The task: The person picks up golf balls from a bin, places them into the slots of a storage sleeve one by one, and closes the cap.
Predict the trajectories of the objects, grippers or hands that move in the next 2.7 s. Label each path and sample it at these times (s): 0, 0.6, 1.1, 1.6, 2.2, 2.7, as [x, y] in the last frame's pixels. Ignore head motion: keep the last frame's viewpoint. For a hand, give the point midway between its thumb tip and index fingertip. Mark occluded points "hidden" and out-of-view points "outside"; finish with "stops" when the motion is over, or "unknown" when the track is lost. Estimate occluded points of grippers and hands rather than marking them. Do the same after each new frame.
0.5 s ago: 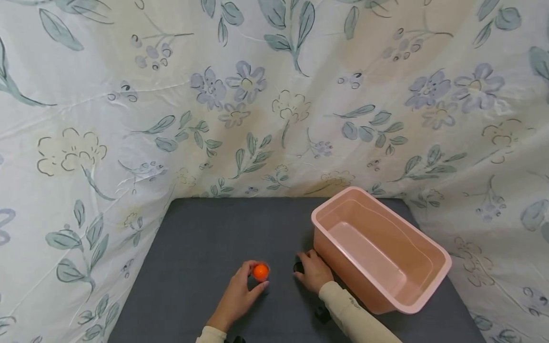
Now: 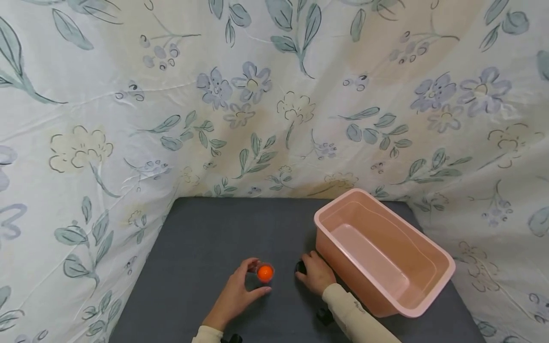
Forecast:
black round sleeve cap: [302, 268] [295, 254] [289, 253] [275, 259] [265, 268] hidden
left hand: [267, 274] [267, 269] stops
right hand: [299, 268] [291, 252] [285, 255] [276, 264] [268, 274] unknown

